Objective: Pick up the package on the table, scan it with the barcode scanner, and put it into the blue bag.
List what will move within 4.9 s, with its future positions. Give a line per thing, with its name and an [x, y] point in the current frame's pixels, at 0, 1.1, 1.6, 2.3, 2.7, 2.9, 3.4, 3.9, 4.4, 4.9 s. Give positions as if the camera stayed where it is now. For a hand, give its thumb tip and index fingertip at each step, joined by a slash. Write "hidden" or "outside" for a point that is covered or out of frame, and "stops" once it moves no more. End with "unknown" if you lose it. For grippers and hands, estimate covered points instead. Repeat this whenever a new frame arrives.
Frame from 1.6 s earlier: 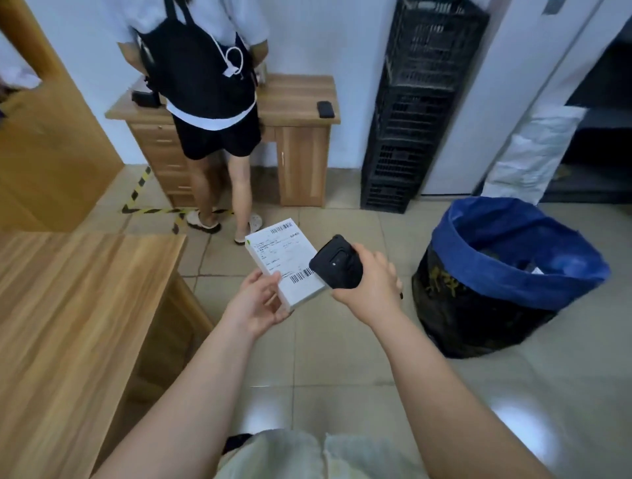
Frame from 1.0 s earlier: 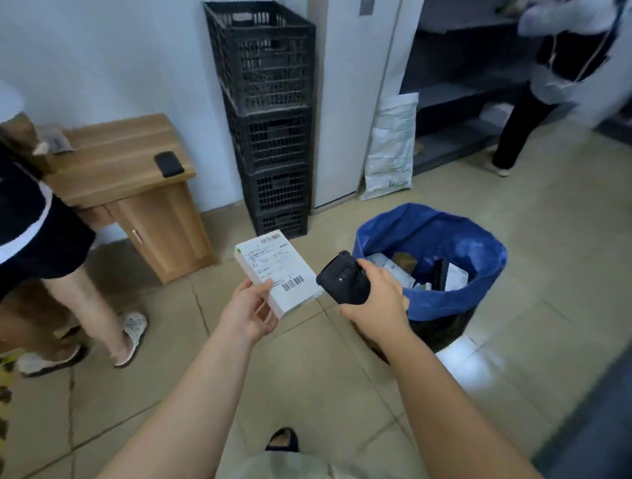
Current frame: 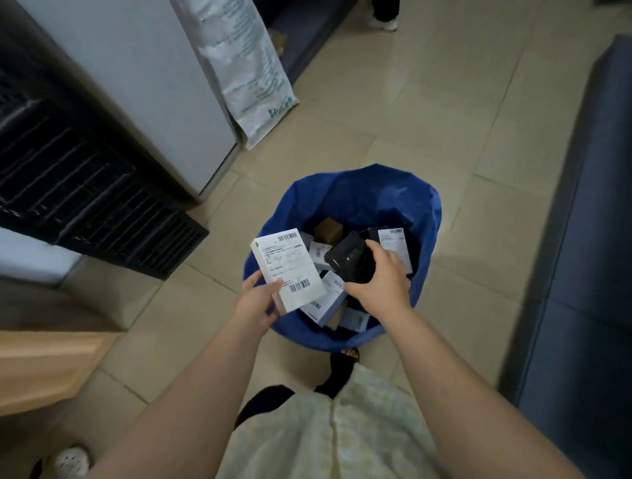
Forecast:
black handheld barcode scanner: [351, 259] [342, 266] [345, 187] outside outside outside [96, 116] outside hidden hidden
flat white labelled box: [288, 270] [322, 276] [319, 261] [319, 261] [319, 261] [319, 261] [319, 261] hidden hidden hidden
left hand: [282, 282]/[268, 270] [319, 274]/[322, 260] [311, 206]/[317, 176] outside outside outside [51, 158]/outside outside unknown
right hand: [344, 281]/[367, 240] [334, 277]/[354, 260] [336, 207]/[362, 169] [265, 33]/outside [226, 29]/outside [222, 27]/outside [116, 172]/[105, 109] outside unknown

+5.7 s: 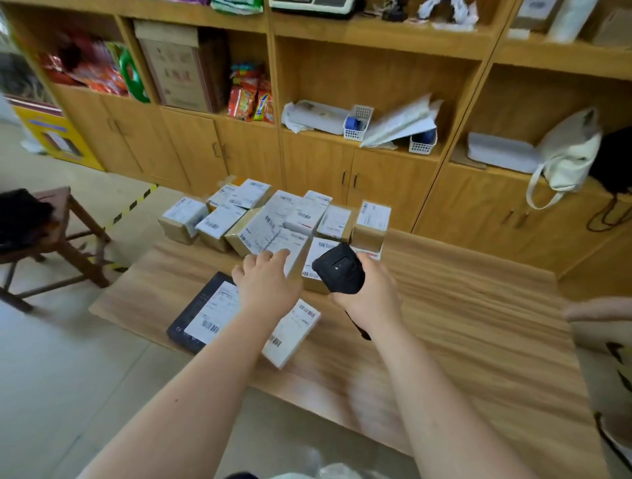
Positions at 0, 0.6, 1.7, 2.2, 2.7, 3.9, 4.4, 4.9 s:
black handheld barcode scanner: [339, 270] [244, 203] [197, 212] [202, 219] [186, 223] [231, 299] outside outside
small brown cardboard box: [184, 219] [184, 219] [185, 215] [195, 229] [175, 222] [239, 252] [308, 385] outside
left hand: [295, 271]/[285, 245] [219, 207]/[215, 186] [184, 212]/[184, 214] [189, 229]/[193, 217] [170, 231]/[178, 207] [230, 265]/[251, 227] [291, 403]/[332, 347] outside
right hand: [330, 292]/[346, 253] [232, 216]/[256, 194] [180, 221]/[210, 207] [186, 229]/[215, 216] [179, 237]/[201, 208] [210, 313]/[254, 295] outside outside

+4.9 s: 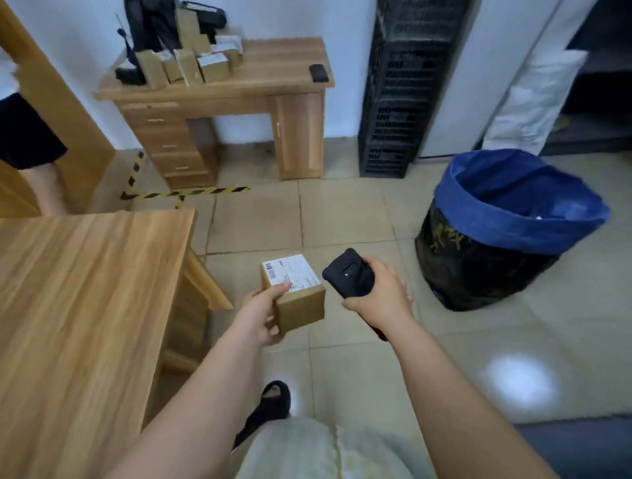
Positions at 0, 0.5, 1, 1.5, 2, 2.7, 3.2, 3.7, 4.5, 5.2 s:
black handheld barcode scanner: [349, 275] [417, 175] [496, 155] [559, 143] [555, 162] [519, 199] [554, 167] [579, 116] [523, 73] [391, 94]
small brown cardboard box: [293, 291] [370, 181] [443, 157] [498, 138] [512, 162] [504, 204] [509, 206] [509, 206] hidden hidden
left hand: [295, 284]/[282, 289] [366, 180]/[361, 183] [442, 147]/[429, 155] [500, 134]/[484, 132] [510, 156]/[506, 154] [500, 200]/[495, 198] [528, 165]/[538, 163] [553, 115]/[568, 106] [492, 84]/[486, 68] [364, 112]/[339, 102]
right hand: [344, 301]/[355, 260] [407, 188]/[434, 166] [476, 158]/[510, 156] [544, 146]/[573, 144] [540, 158]/[569, 167] [509, 196]/[530, 204] [544, 167]/[570, 172] [566, 120]/[598, 116] [523, 83]/[530, 63] [402, 105]/[385, 83]

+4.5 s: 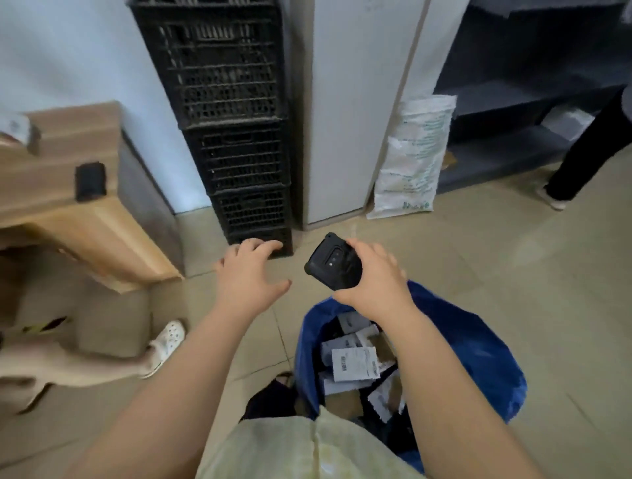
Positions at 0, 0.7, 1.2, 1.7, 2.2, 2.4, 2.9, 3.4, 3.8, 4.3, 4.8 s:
black handheld barcode scanner: [334, 263] outside hidden hidden hidden hidden hidden hidden hidden hidden hidden
left hand: [291, 277]/[279, 240] outside unknown
right hand: [337, 290]/[344, 239] outside unknown

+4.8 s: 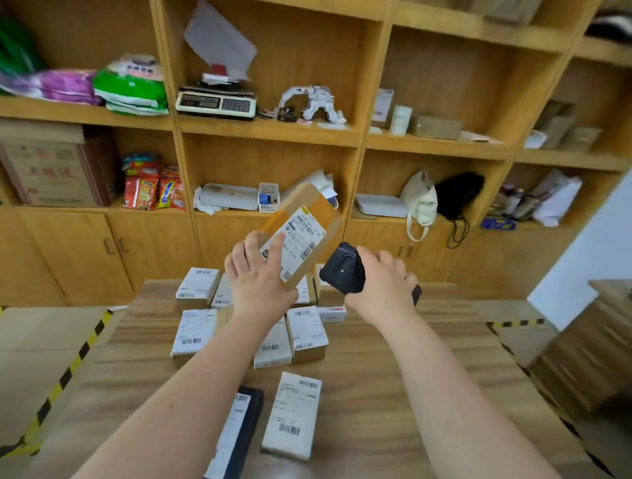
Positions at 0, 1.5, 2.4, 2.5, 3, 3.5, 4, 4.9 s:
black handheld barcode scanner: [343, 269] [481, 413] hidden hidden hidden hidden hidden hidden
cardboard box with orange tape: [299, 235] [431, 338] hidden hidden hidden hidden hidden hidden
left hand: [295, 291]/[276, 238] [412, 383]/[419, 326] unknown
right hand: [348, 293]/[359, 243] [484, 434]/[495, 407] unknown

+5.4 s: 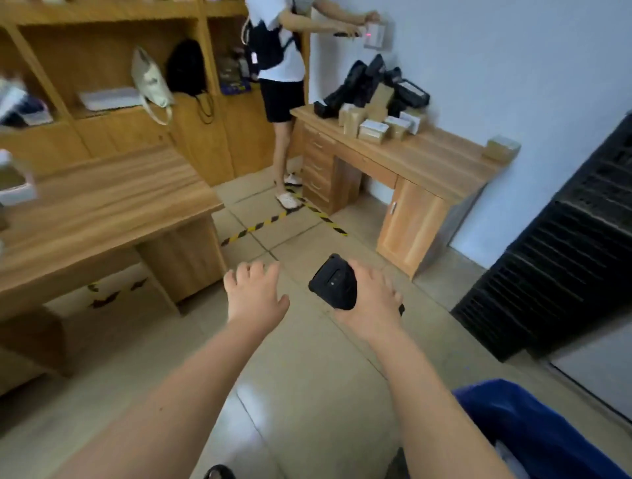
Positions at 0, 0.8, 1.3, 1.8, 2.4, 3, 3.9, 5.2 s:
black handheld barcode scanner: [334, 282] outside outside outside outside outside outside [461, 388]
cardboard box with large white label: outside outside outside outside outside outside outside [433, 323]
left hand: [287, 290]/[277, 261] outside outside outside outside outside outside [425, 321]/[421, 318]
right hand: [334, 307]/[346, 262] outside outside outside outside outside outside [426, 379]/[494, 411]

